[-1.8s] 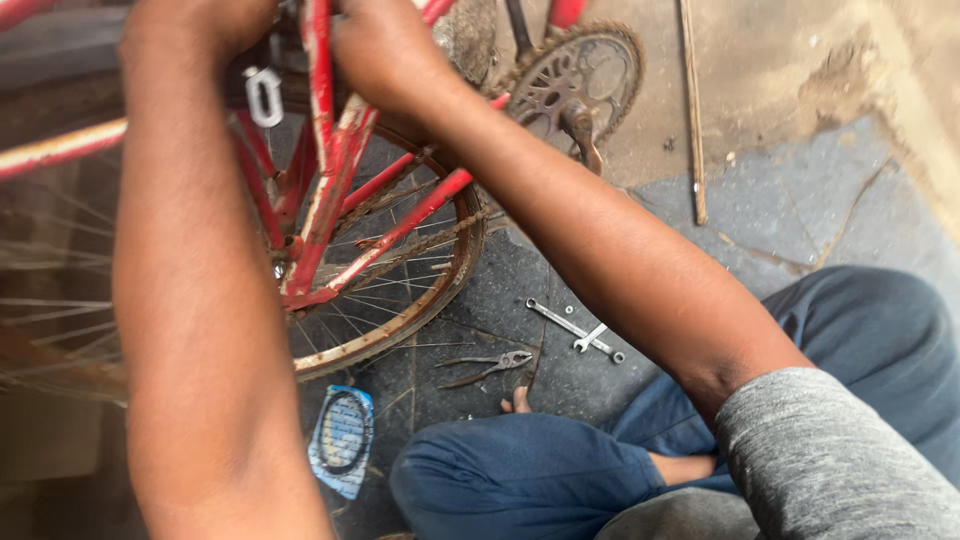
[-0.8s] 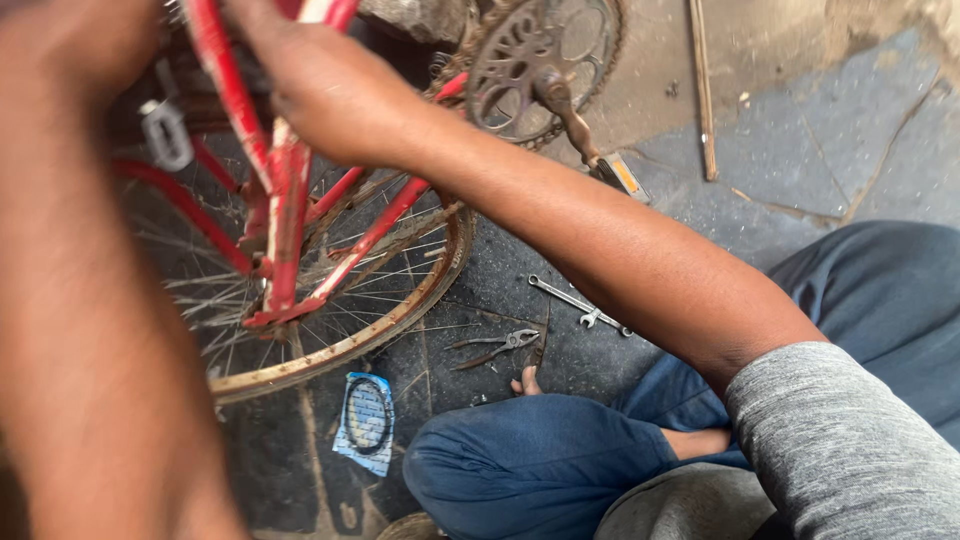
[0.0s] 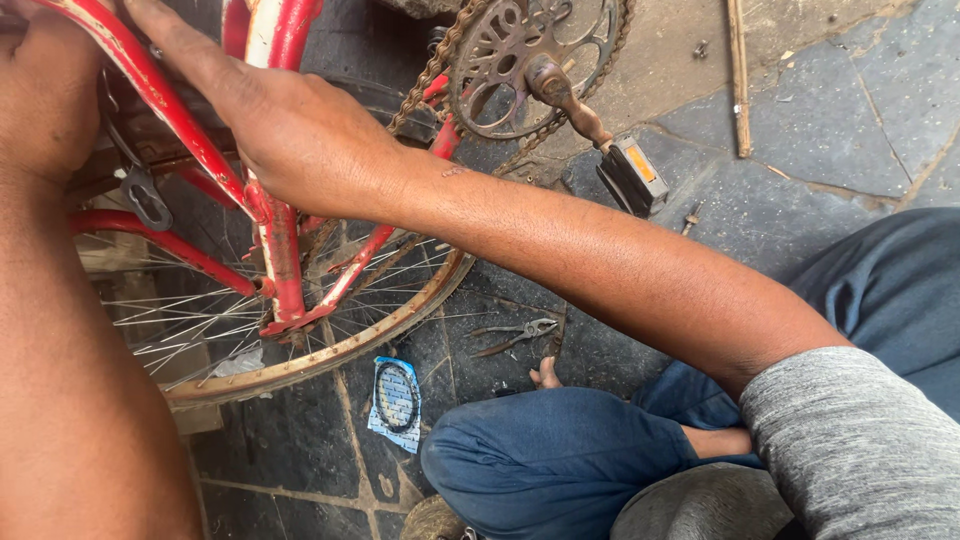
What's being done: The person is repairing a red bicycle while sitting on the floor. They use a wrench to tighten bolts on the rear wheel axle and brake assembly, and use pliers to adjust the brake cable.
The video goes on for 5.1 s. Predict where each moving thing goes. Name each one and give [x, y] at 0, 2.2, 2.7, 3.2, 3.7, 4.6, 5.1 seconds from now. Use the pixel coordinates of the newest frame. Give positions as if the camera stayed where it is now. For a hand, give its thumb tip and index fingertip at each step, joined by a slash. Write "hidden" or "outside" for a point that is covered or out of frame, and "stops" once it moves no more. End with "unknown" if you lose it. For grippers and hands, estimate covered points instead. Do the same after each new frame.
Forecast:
metal brake caliper with slotted arm: [134, 172] hidden [140, 152] [166, 123] [191, 95] [197, 69] [197, 67]
small silver nut: hidden [571, 259] [250, 111] hidden hidden hidden hidden
right hand: [254, 128]/outside [576, 249]/[558, 258] [255, 127]/[243, 93] [184, 31]/[191, 22] outside outside outside

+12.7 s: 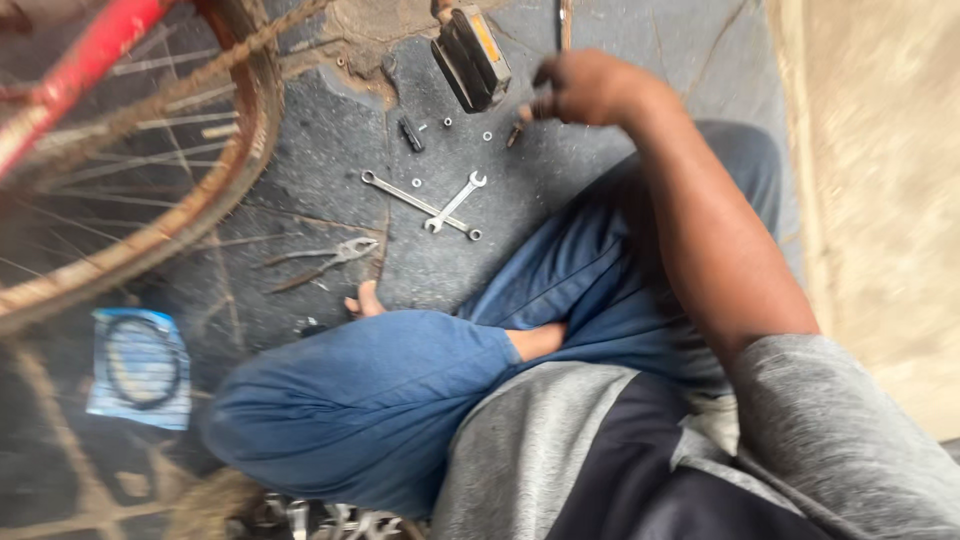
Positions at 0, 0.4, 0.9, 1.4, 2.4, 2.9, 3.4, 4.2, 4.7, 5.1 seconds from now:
left hand: [598, 142]/[528, 42] [628, 146]/[527, 22] unknown
right hand: [528, 119]/[540, 100] [461, 58]/[472, 45] outside [342, 49]/[342, 46] unknown

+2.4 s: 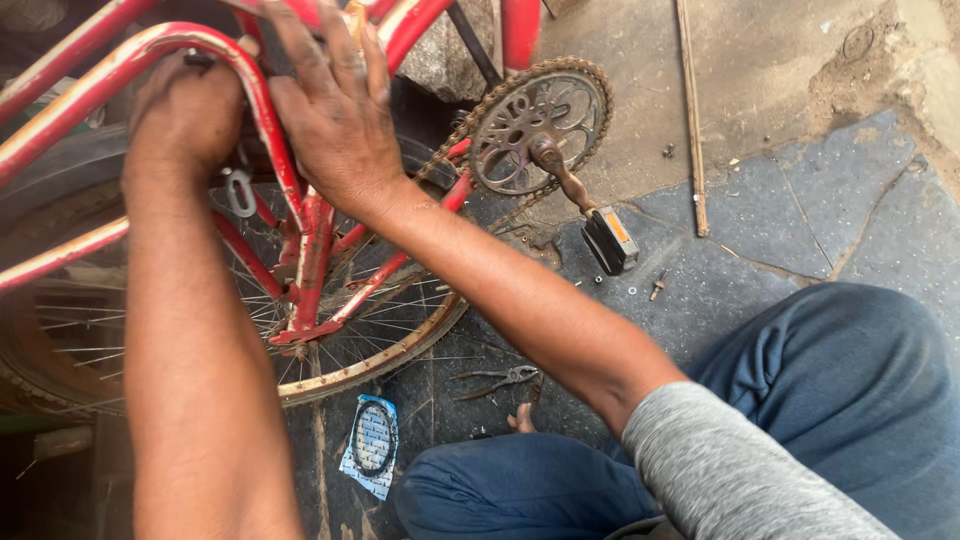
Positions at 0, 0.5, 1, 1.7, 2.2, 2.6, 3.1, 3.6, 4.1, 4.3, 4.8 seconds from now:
metal brake caliper with slotted arm: [237, 168] [233, 167] [165, 181] [187, 173] [235, 170] [236, 155] [242, 142] [250, 140] [255, 143] [253, 139] [256, 128]
left hand: [235, 44]/[221, 61] [236, 35]/[227, 55] [221, 75]/[218, 83] [209, 84]/[210, 83] [225, 62]/[213, 68] [231, 49]/[216, 72] [245, 41]/[220, 64] [245, 35]/[218, 38] [244, 31]/[229, 41] [241, 27]/[228, 30] [233, 11]/[227, 1]
right hand: [282, 92]/[290, 90] [280, 104]/[283, 98] [298, 108]/[292, 86] unknown

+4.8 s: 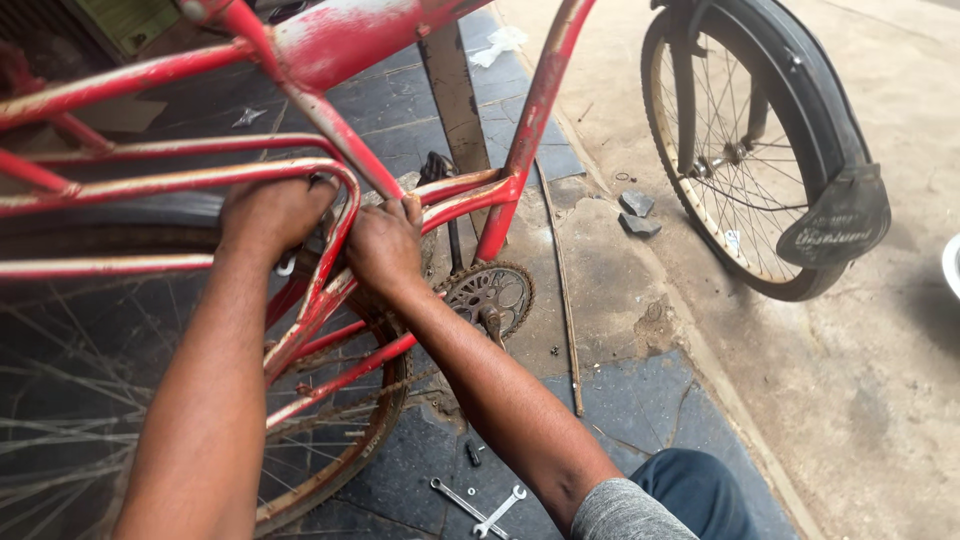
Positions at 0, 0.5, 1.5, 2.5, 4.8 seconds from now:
left hand: [331, 183]/[317, 175] [326, 201]/[315, 197] [324, 198]/[305, 198] [322, 202]/[303, 201] unknown

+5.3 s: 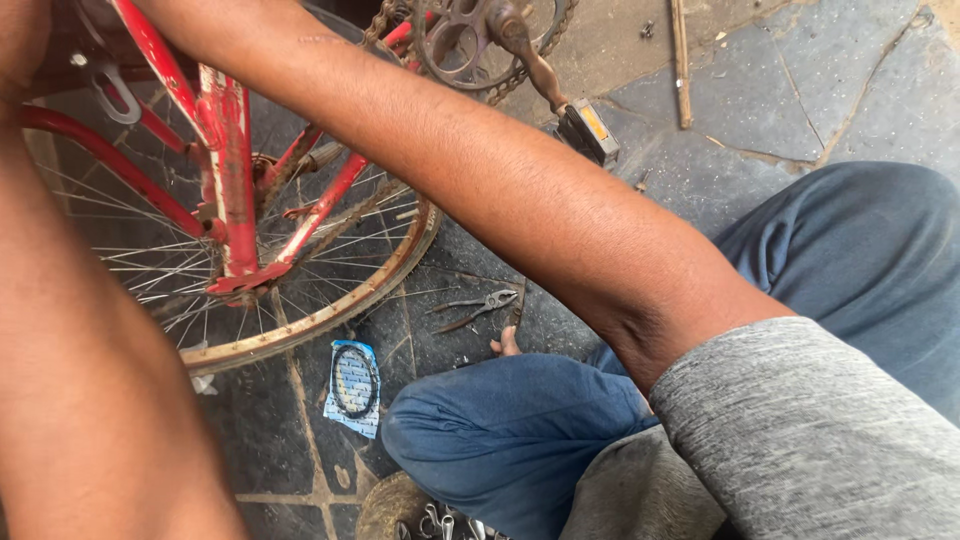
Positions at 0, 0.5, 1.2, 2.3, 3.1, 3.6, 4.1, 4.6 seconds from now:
metal brake caliper with slotted arm: hidden [97, 48] [84, 18] [51, 63] [47, 58] [54, 64] [53, 69] [43, 71]

